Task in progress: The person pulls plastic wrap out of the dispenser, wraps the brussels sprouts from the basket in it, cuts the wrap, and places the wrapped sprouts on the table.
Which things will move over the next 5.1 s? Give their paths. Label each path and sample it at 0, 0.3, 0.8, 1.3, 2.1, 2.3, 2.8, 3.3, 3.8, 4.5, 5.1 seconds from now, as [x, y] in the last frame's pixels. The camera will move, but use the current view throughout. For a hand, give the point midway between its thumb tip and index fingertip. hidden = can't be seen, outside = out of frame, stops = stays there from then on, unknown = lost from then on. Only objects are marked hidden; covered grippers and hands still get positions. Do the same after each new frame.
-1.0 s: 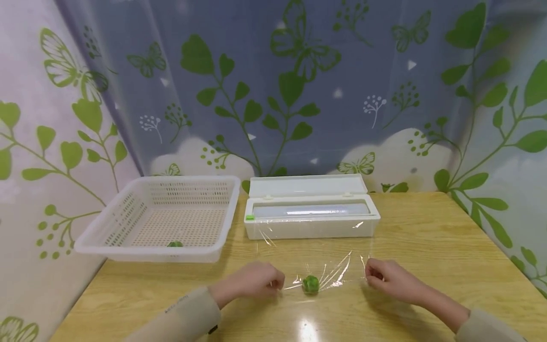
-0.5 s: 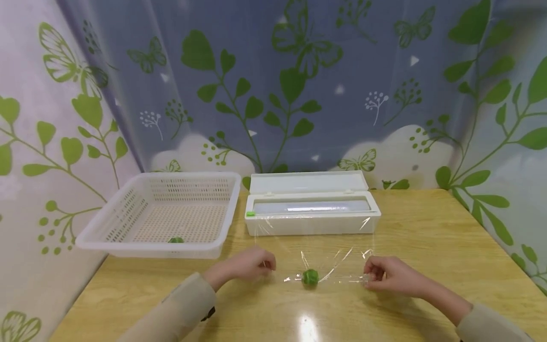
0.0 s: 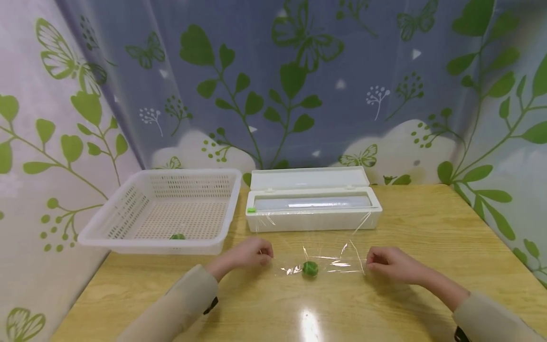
left hand: [271, 255] [271, 252] [269, 255] [268, 255] [268, 256] [269, 257] [266, 260] [265, 261] [263, 260] [256, 269] [291, 258]
right hand: [363, 261] [363, 254] [360, 252] [359, 256] [360, 258] [359, 259] [363, 258] [364, 262] [369, 267] [360, 260] [339, 256]

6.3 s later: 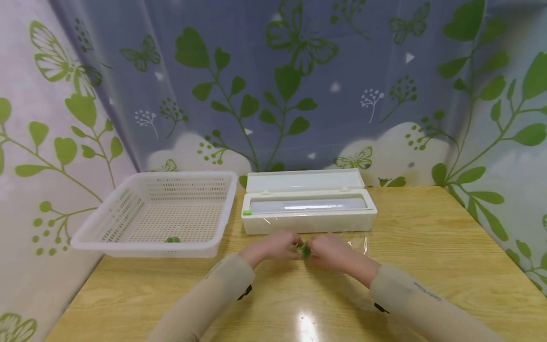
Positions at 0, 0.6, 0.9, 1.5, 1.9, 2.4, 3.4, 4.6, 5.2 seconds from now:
sheet of clear plastic wrap: [308, 242] [302, 241] [301, 240] [295, 244] [294, 244] [310, 244] stops
left hand: [301, 249] [298, 238] [298, 251] [284, 247] [279, 248] [279, 249] [280, 251] [279, 250] [269, 211]
right hand: [309, 250] [302, 242] [305, 242] [304, 241] [307, 242] [341, 249] [350, 242] [348, 246] [345, 243]

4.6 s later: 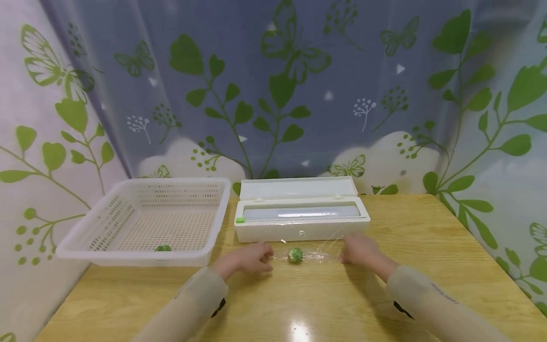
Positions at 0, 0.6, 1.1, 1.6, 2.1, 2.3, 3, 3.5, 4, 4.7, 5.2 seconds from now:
sheet of clear plastic wrap: [304, 252] [305, 252] [304, 252] [334, 254] stops
left hand: [273, 257] [262, 218] [252, 213] [249, 214] [247, 215] stops
right hand: [342, 253] [339, 249] [328, 246] [312, 238] [282, 222] [268, 220] [243, 220] [239, 217] [238, 217] [243, 218] [246, 219]

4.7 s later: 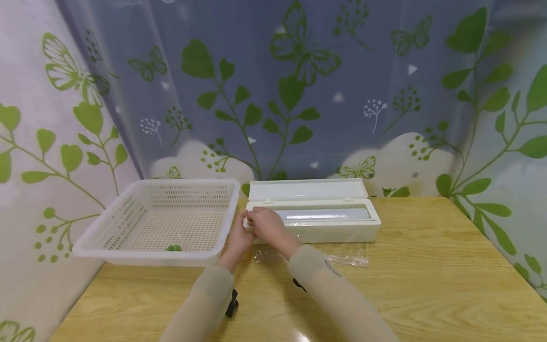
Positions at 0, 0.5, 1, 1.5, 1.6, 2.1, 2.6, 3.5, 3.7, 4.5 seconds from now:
right hand: [252, 219] [255, 220] [258, 221] [263, 221] [263, 220] [270, 220] [277, 221] [280, 220] [283, 220] [295, 219]

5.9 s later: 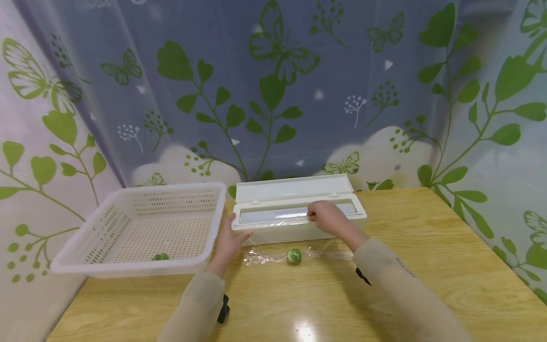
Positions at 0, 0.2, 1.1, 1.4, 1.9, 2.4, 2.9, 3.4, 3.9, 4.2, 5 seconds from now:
green slide cutter: hidden hidden hidden hidden [331, 214] [331, 214] [332, 214] [331, 215] [331, 215] [331, 215] [352, 213]
right hand: [307, 215] [312, 215] [321, 215] [322, 215] [326, 214] [326, 214] [327, 214] [327, 214] [327, 214] [327, 214] [346, 213]

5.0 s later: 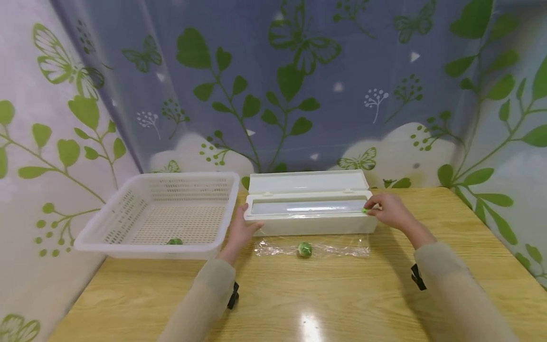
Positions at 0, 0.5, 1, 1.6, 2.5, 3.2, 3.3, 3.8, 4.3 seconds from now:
left hand: [255, 210] [255, 210] [257, 211] [280, 233] [273, 238] [265, 247] stops
right hand: [360, 210] [366, 209] [369, 210] [365, 209] [357, 226] [358, 251] [356, 252] [355, 251] [355, 247]

